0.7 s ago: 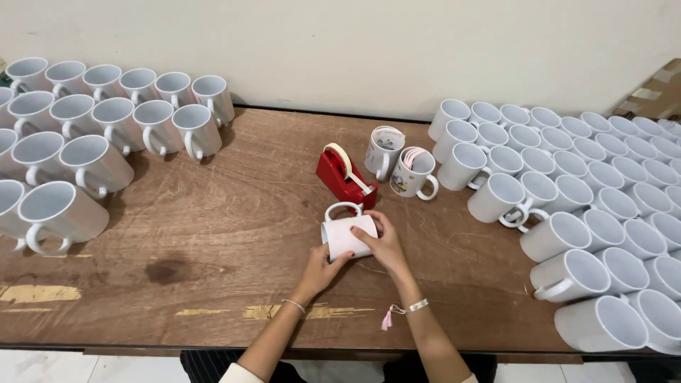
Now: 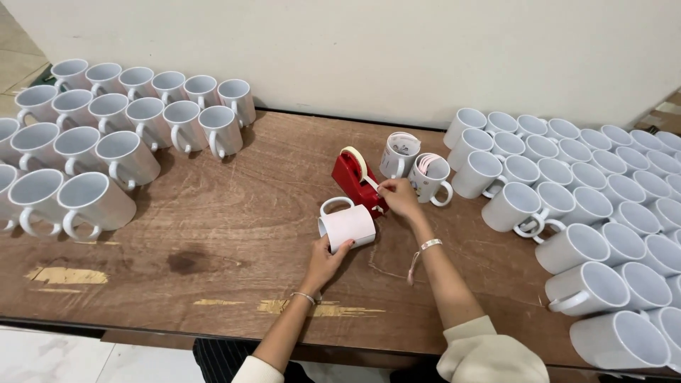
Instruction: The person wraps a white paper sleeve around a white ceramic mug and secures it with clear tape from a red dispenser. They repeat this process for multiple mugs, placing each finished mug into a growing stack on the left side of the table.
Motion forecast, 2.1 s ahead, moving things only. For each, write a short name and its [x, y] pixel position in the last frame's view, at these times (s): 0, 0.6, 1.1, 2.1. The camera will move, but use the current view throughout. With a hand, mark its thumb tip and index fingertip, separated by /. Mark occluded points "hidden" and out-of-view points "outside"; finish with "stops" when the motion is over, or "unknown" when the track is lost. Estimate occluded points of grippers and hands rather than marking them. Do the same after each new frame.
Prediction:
piece of clear tape: [376, 186] [384, 196] [374, 230] hidden
right hand: [376, 189]/[374, 188] [385, 202]/[384, 201] [375, 231]/[373, 231] [354, 223]/[371, 209]

